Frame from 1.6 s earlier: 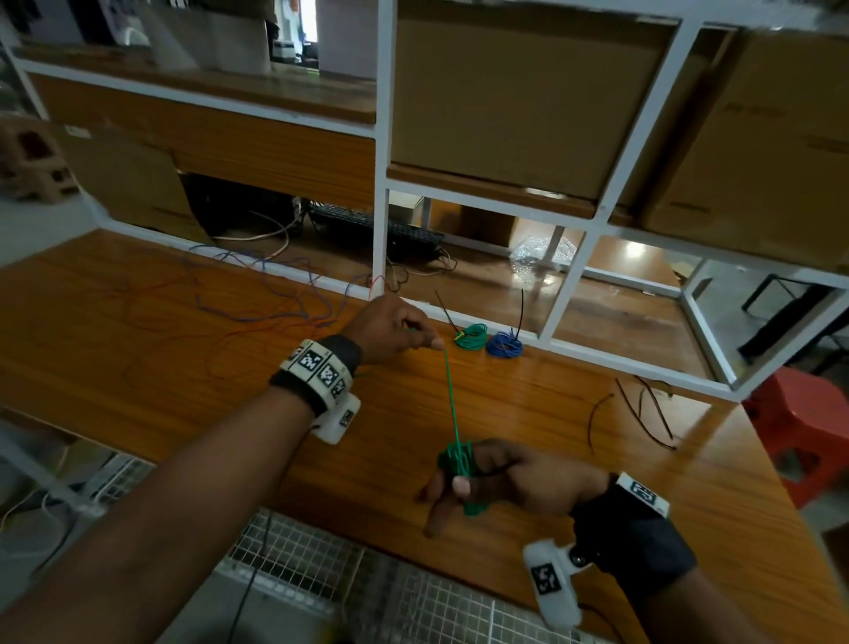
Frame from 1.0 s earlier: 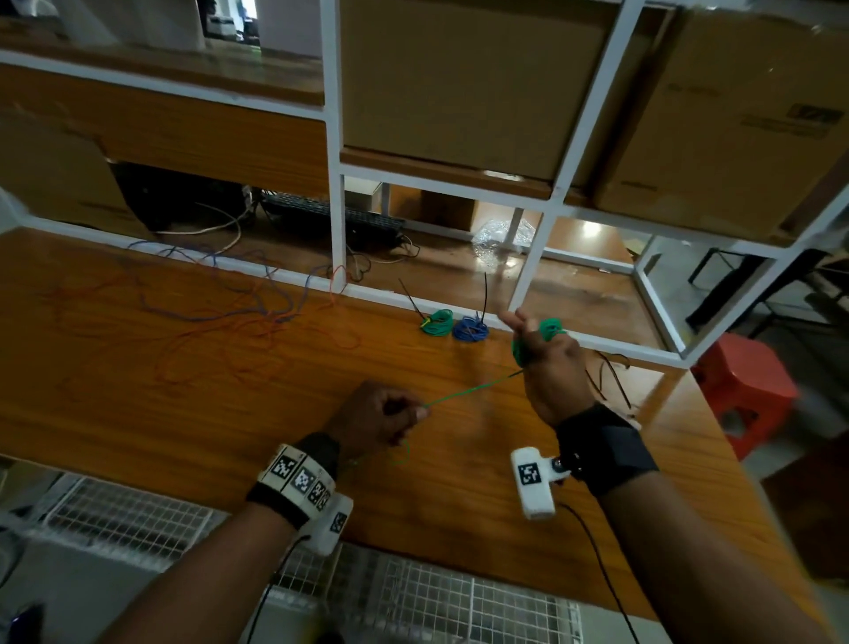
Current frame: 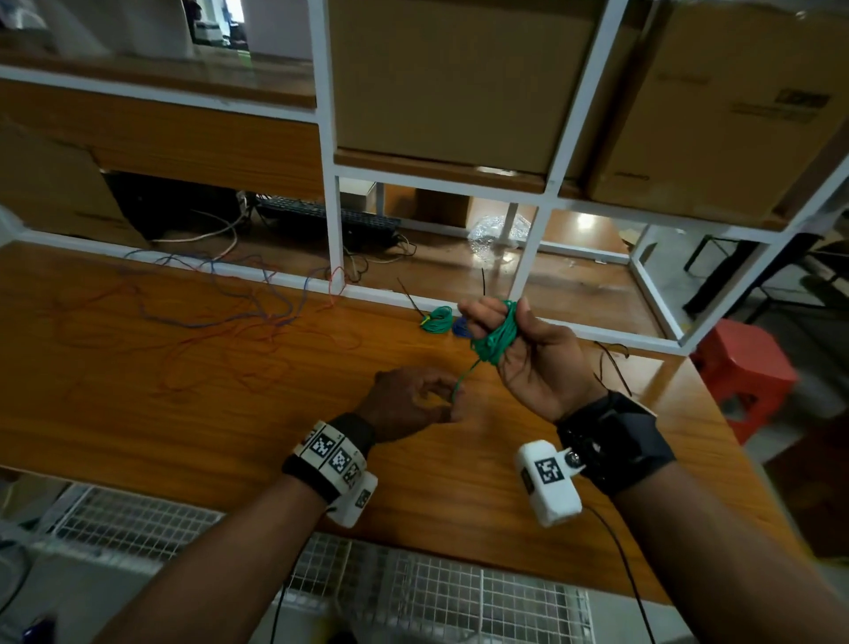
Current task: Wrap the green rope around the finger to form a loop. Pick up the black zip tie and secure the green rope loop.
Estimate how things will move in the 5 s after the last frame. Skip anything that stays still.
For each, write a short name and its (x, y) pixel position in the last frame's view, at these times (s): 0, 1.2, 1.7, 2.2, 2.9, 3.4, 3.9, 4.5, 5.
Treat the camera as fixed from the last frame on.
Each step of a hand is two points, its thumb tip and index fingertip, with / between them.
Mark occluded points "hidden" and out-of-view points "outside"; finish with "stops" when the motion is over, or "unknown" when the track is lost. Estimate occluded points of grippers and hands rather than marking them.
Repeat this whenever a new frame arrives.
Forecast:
green rope: (495, 340) (482, 369) (466, 414) (473, 458) (476, 430) (429, 380) (402, 376) (430, 354) (429, 338)
left hand: (461, 414)/(463, 393) (463, 409)/(471, 428) (462, 413)/(464, 378) (460, 444)/(466, 423) (474, 403)/(466, 396) (414, 360)/(407, 368) (385, 355)/(390, 362) (435, 332)/(435, 332) (423, 319)/(422, 318)
right hand: (517, 301)/(478, 301) (491, 332)/(463, 343) (496, 350)/(434, 401) (468, 373)/(418, 427) (469, 349)/(472, 413) (434, 392)/(444, 363) (418, 365)/(418, 350) (434, 336)/(434, 337) (467, 319)/(463, 322)

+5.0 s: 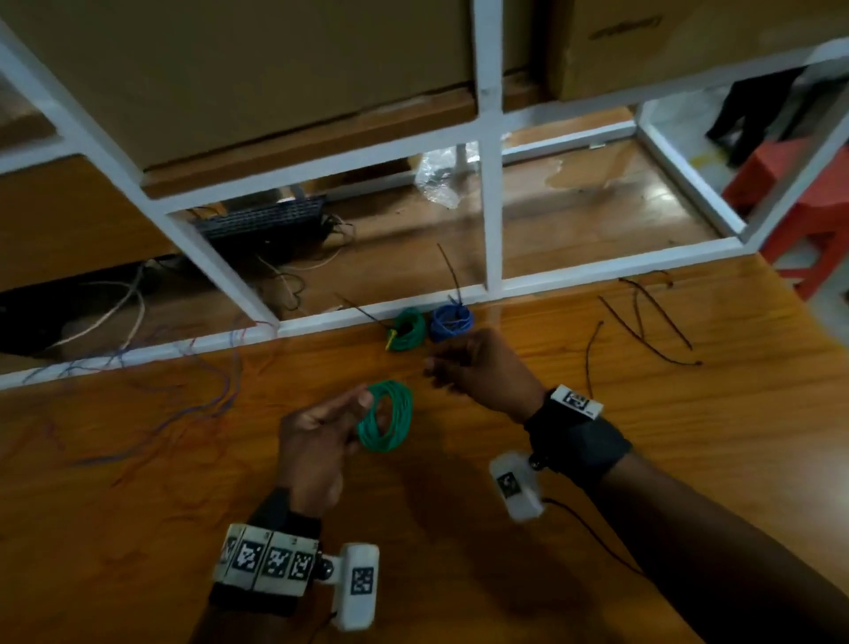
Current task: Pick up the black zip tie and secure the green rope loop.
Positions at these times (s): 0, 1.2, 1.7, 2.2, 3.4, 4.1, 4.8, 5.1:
green rope: (385, 416) (468, 379) (463, 402) (459, 414) (439, 417) (431, 412) (436, 416) (438, 415)
black zip tie: (588, 356) (537, 443) (490, 427) (486, 451) (468, 437) (460, 434) (467, 436) (466, 439)
left hand: (365, 395)/(366, 384) (455, 362)/(451, 351) (454, 390)/(449, 372) (459, 407)/(452, 382) (432, 407)/(425, 380) (427, 416)/(432, 389) (430, 420)/(437, 392) (433, 422)/(439, 392)
right hand: (430, 362)/(426, 363) (535, 419)/(529, 433) (476, 407)/(470, 416) (468, 422)/(466, 429) (483, 433)/(507, 410) (459, 409)/(460, 385) (473, 412)/(472, 389) (470, 414)/(466, 390)

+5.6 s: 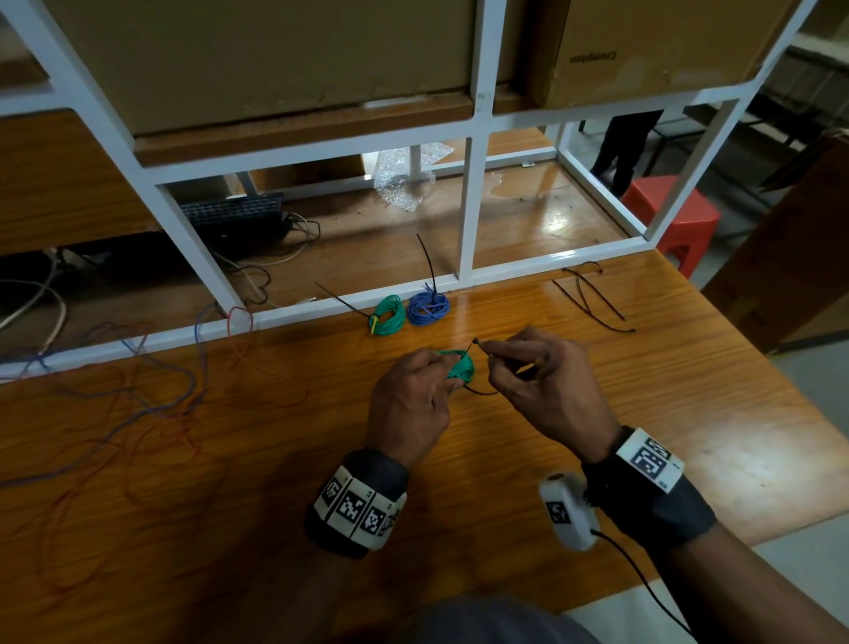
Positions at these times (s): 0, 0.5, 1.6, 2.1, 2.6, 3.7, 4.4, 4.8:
green rope: (459, 368) (460, 363) (472, 376) (463, 396) (460, 414) (466, 413) (454, 370) (489, 307)
black zip tie: (479, 392) (475, 394) (482, 340) (490, 336) (495, 343) (488, 323) (440, 320) (477, 256)
left hand: (455, 380)/(459, 355) (456, 376)/(460, 349) (471, 356)/(477, 331) (460, 374)/(468, 350) (458, 388)/(470, 365) (468, 380)/(471, 364) (448, 342)/(448, 343) (433, 345)/(423, 337)
right hand: (496, 358)/(486, 340) (486, 367)/(474, 353) (490, 319)/(498, 327) (536, 290)/(538, 302) (530, 288)/(528, 302) (476, 352)/(475, 367) (471, 349)/(460, 363) (495, 295)/(497, 308)

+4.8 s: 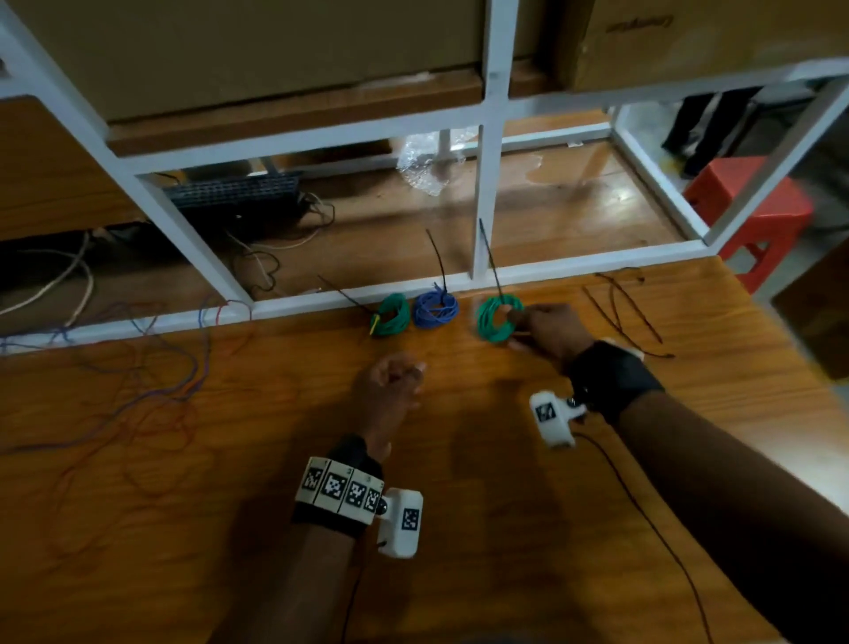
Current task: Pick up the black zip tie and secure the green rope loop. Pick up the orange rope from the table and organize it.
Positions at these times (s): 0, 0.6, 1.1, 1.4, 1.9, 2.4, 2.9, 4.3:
black zip tie: (491, 259) (477, 273) stops
orange rope: (153, 425) (153, 425) (153, 425) (153, 425) (161, 457) (151, 440) (125, 470) (128, 409)
left hand: (421, 364)/(413, 352) (310, 440)/(311, 430) (111, 491)/(110, 450) (51, 473)/(79, 465) (59, 521)/(65, 494) (110, 501)/(116, 440) (90, 474)/(84, 409) (23, 455)/(28, 455)
right hand: (503, 308)/(505, 322) (439, 339)/(455, 358) (192, 453)/(203, 450) (177, 489)/(168, 460) (158, 507)/(157, 503) (125, 490)/(121, 505) (117, 475)/(106, 481) (36, 393)/(60, 414)

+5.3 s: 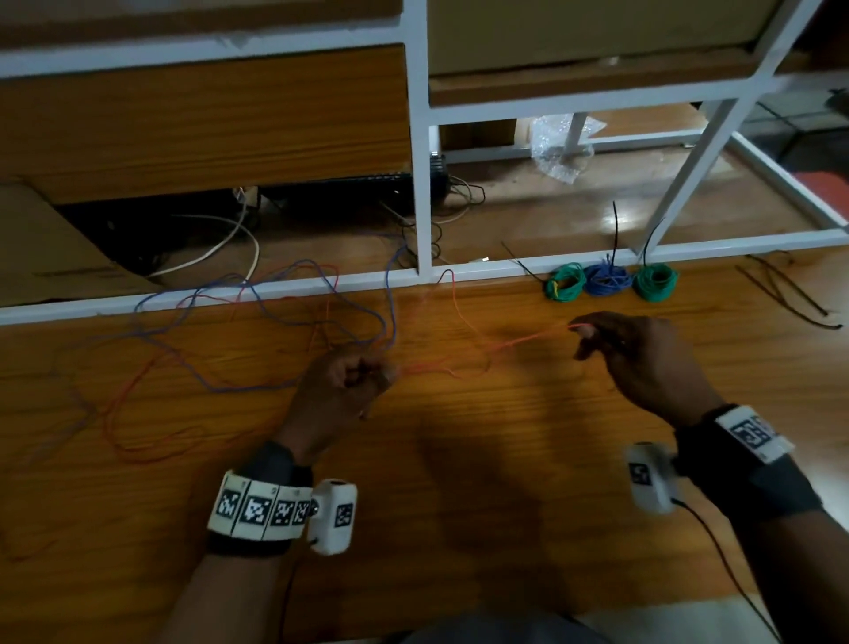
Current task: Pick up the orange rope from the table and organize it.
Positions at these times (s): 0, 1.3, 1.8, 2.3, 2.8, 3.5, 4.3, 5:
orange rope: (478, 355) (568, 340) (529, 347) (493, 322) (483, 332) (463, 309) (429, 317) (470, 289)
left hand: (395, 372)/(395, 368) (527, 360)/(528, 349) (463, 352)/(461, 352) (416, 358)/(417, 359) (472, 325)/(473, 330) (454, 302)/(456, 310) (428, 314)/(429, 318) (364, 323)/(378, 325)
right hand: (584, 328)/(567, 328) (615, 333)/(607, 338) (598, 361)/(600, 316) (603, 294)/(577, 277) (497, 345)/(481, 340) (482, 315)/(468, 278) (450, 355)/(435, 314) (611, 272)/(593, 253)

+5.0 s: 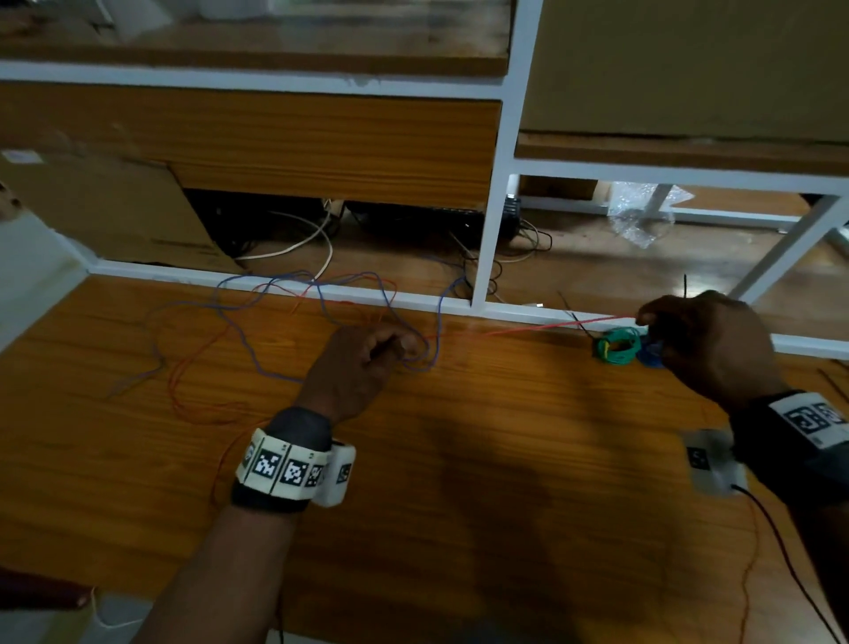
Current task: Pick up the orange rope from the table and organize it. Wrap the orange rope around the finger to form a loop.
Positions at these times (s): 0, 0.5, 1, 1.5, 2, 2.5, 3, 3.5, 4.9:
orange rope: (517, 331) (505, 351) (532, 380) (673, 361) (704, 505) (686, 450) (802, 478) outside outside
left hand: (411, 341)/(423, 345) (488, 342)/(483, 355) (481, 369)/(483, 386) (549, 375)/(549, 391) (647, 371)/(661, 378) (625, 369)/(618, 355) (757, 489)/(782, 453) outside outside
right hand: (666, 345)/(650, 322) (538, 353)/(520, 357) (625, 397)/(630, 325) (813, 359)/(793, 362) (763, 432)/(728, 460) (719, 508)/(705, 529) outside/(808, 513) outside outside/(831, 500)

